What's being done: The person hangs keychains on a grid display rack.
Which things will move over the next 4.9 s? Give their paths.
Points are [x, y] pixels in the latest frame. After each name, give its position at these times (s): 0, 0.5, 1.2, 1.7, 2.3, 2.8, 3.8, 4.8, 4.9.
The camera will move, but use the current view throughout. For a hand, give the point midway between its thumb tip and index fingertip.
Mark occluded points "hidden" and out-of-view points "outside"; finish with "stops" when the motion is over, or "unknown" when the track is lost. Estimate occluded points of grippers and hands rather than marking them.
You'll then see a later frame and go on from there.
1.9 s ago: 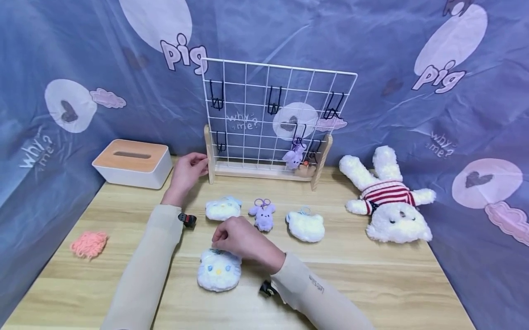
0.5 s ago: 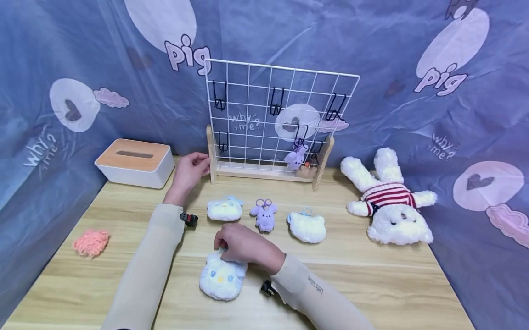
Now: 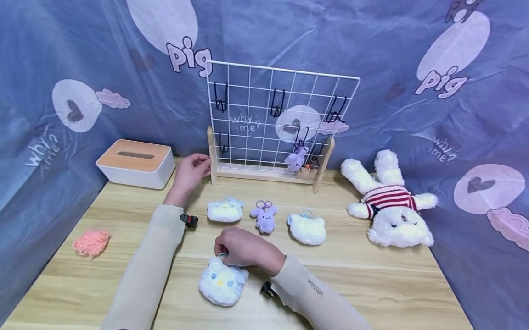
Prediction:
white plush cat keychain: [222, 283] [221, 285] [214, 261] [219, 231] [219, 192] [220, 184] [224, 176] stops
right hand: [228, 262] [222, 257] [217, 242] [224, 202] [225, 164] [227, 157] [229, 150] stops

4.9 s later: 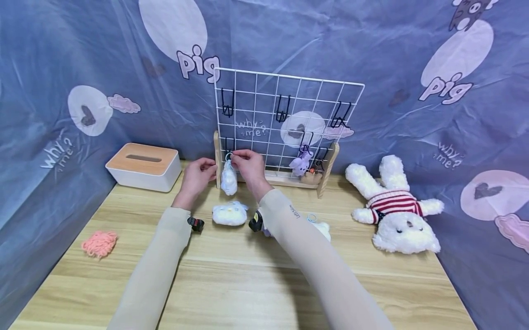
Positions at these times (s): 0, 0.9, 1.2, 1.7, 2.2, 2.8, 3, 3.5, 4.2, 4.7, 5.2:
right hand: [234, 155] [245, 159] [256, 165] [286, 186] [321, 198] [323, 207] [322, 211] [320, 217] stops

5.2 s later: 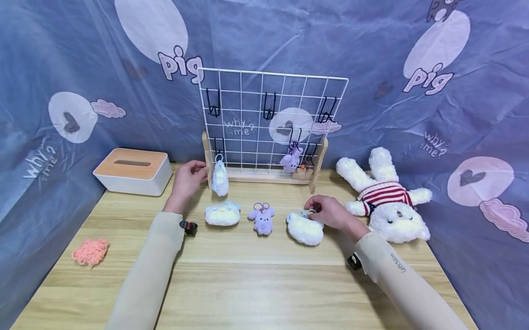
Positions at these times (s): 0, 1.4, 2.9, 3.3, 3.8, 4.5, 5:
white plush cat keychain: [305, 229] [304, 223] [321, 171] [332, 150] [330, 148] [323, 147] [322, 145]
right hand: [313, 215] [315, 203] [340, 146] [349, 123] [346, 118] [339, 117] [339, 114]

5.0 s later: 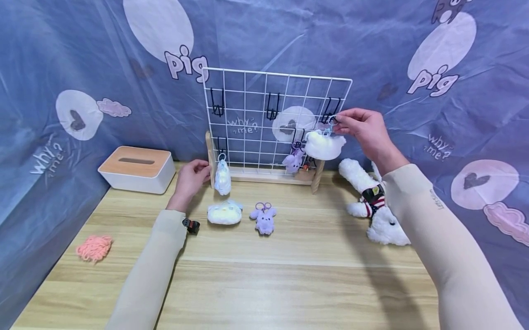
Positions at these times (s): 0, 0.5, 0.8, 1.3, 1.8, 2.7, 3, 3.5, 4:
right hand: [343, 115] [342, 115] [345, 117] [354, 118] [338, 132] [282, 185] [278, 194] [270, 202] [266, 205]

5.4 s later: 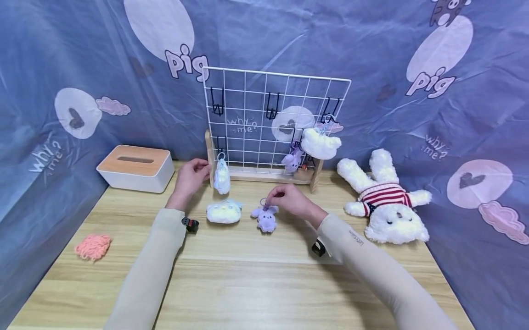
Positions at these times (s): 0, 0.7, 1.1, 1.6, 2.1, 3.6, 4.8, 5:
purple plush bunny keychain: [266, 219] [267, 220] [270, 214] [276, 204] [280, 188] [272, 141] [271, 135] [271, 135]
right hand: [271, 204] [278, 201] [283, 198] [289, 187] [294, 170] [285, 117] [282, 111] [281, 111]

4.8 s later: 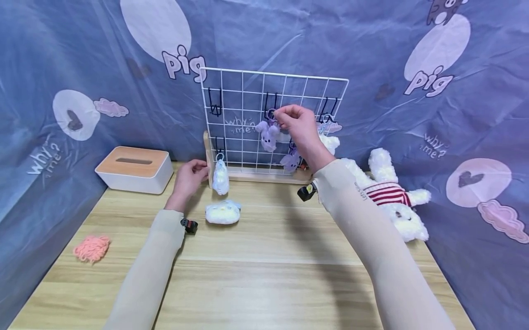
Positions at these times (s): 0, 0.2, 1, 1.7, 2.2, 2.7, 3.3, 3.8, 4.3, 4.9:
right hand: [280, 111] [279, 111] [280, 114] [272, 132] [259, 151] [251, 168] [243, 179] [236, 191] [232, 193] [230, 205]

